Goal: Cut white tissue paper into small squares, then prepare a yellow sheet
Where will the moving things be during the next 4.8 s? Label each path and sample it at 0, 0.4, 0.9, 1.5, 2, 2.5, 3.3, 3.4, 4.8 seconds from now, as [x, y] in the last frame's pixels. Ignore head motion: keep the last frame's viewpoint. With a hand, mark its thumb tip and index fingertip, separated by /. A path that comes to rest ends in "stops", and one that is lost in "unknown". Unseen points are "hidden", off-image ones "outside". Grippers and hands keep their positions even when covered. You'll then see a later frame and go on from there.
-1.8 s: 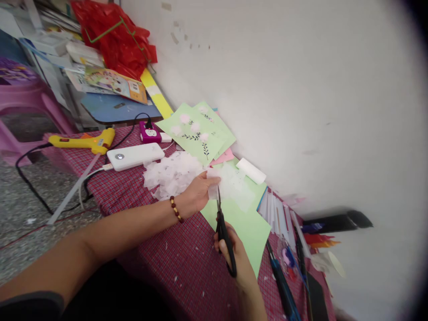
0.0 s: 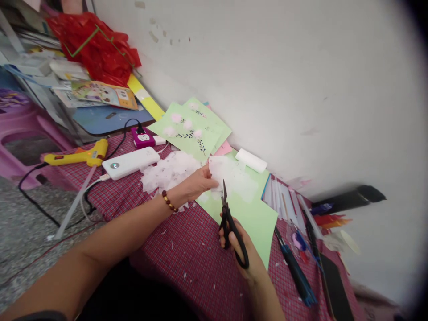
black-handled scissors: [227, 218] [229, 218] [230, 218] [229, 217] [227, 221] [229, 218] [229, 217] [229, 216] [217, 183]
small white tissue strip: [219, 173] [220, 181] [222, 183] [220, 187] [216, 187] [221, 191] [222, 193] [222, 193] [201, 165]
left hand: [220, 189]/[228, 169] [224, 195]/[232, 178] [225, 196]/[232, 179] [224, 186]/[224, 180] [218, 183]/[216, 182] [227, 193]/[225, 193] [226, 203]/[227, 201] [224, 201]/[226, 200] [199, 164]/[195, 166]
right hand: [230, 231]/[222, 219] [230, 230]/[223, 217] [231, 227]/[224, 219] [225, 227]/[224, 217] [226, 234]/[222, 219] [229, 229]/[223, 217] [229, 225]/[223, 219] [231, 226]/[223, 218] [218, 188]/[212, 188]

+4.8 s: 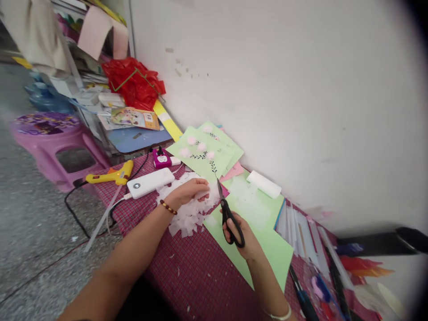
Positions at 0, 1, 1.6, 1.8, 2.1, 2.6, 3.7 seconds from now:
small white tissue strip: [212, 191] [213, 189] [211, 184] [209, 182] [209, 183] [212, 187] [211, 189]
left hand: [210, 191]/[206, 191] [214, 194]/[215, 185] [208, 186]/[204, 187] [209, 182]/[203, 183] [209, 185]/[205, 186] [212, 190]/[209, 190] [209, 193]/[204, 195]

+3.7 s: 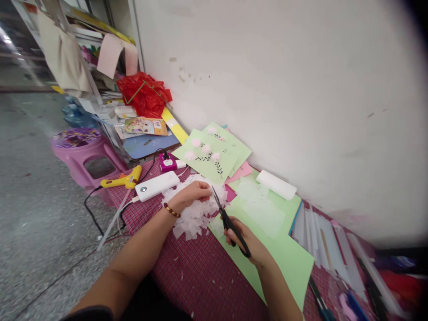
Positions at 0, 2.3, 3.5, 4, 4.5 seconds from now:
black-handled scissors: [227, 220] [240, 220] [235, 222] [243, 222] [237, 222]
left hand: [212, 195]/[207, 197] [217, 189]/[215, 187] [224, 201]/[216, 198] [210, 183]/[205, 191] [216, 190]/[210, 191]
right hand: [227, 230]/[221, 223] [239, 233]/[232, 219] [233, 231]/[228, 217] [247, 236]/[238, 223] [239, 234]/[231, 220]

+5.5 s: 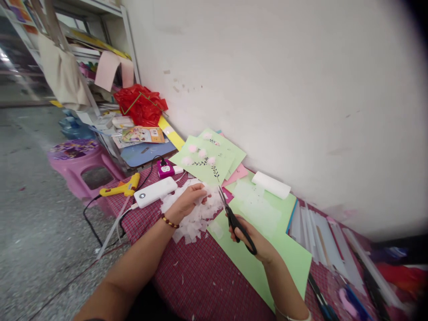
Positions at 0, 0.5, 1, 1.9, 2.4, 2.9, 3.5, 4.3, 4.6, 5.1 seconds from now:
black-handled scissors: [233, 219] [230, 222] [230, 221] [229, 221] [231, 219] [228, 223] [229, 220] [257, 223] [313, 217] [274, 294]
left hand: [208, 194]/[203, 195] [213, 197]/[208, 200] [214, 199]/[208, 200] [214, 200]/[210, 202] [211, 199]/[207, 199] [210, 197]/[205, 199] [212, 202]/[209, 203] [210, 195]/[212, 182] [212, 196]/[214, 194] [202, 175]/[209, 177]
right hand: [235, 228]/[227, 218] [234, 232]/[225, 222] [232, 230]/[224, 223] [232, 230]/[224, 225] [231, 227]/[227, 223] [231, 232]/[224, 225] [230, 229]/[225, 224] [280, 248]/[246, 229] [334, 248]/[296, 219] outside/[267, 296]

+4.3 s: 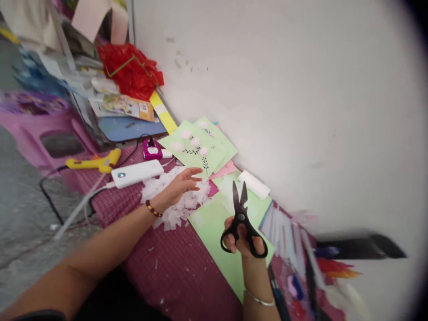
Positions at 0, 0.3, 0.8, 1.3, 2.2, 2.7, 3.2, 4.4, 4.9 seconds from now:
black-handled scissors: [241, 217] [294, 217] [244, 275] [240, 279] [244, 271] [243, 272] [230, 277] hidden outside
white tissue sheet: [242, 207] [242, 207] [242, 207] [242, 207] [242, 207] [242, 207] [238, 206] [211, 288] [208, 285]
left hand: [199, 185]/[203, 172] [200, 186]/[202, 183] [197, 162]/[204, 166] [163, 258]/[165, 256] [192, 219]/[196, 221] [213, 191]/[213, 191] [248, 207]/[261, 201] [184, 308]/[199, 309] [180, 253]/[202, 258]
right hand: [258, 241]/[230, 221] [306, 246]/[276, 218] [250, 306]/[236, 281] [246, 303]/[226, 277] [254, 286]/[234, 272] [245, 292]/[235, 275] [235, 302]/[231, 275] unknown

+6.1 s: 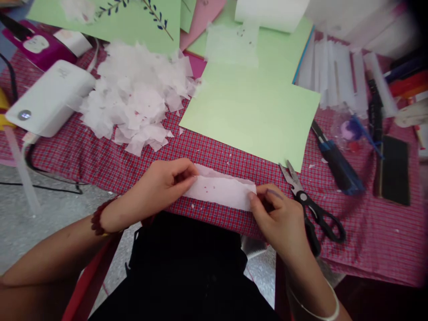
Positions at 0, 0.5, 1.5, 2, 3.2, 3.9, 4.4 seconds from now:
black-handled scissors: [307, 203] [307, 203] [307, 203] [307, 203] [283, 195] [252, 138] [245, 140]
white tissue sheet: [221, 189] [222, 188] [226, 186] [237, 179] outside [134, 6] [193, 70]
left hand: [193, 178]/[195, 181] [197, 167]/[199, 169] [203, 184]/[218, 146] [225, 177]/[218, 186] outside [137, 13]/[136, 20] [190, 67]/[186, 71]
right hand: [252, 194]/[252, 203] [252, 196]/[255, 199] [250, 186]/[252, 192] [292, 190]/[289, 184] [319, 224]/[268, 193] [273, 162]/[238, 145] [269, 155]/[233, 150]

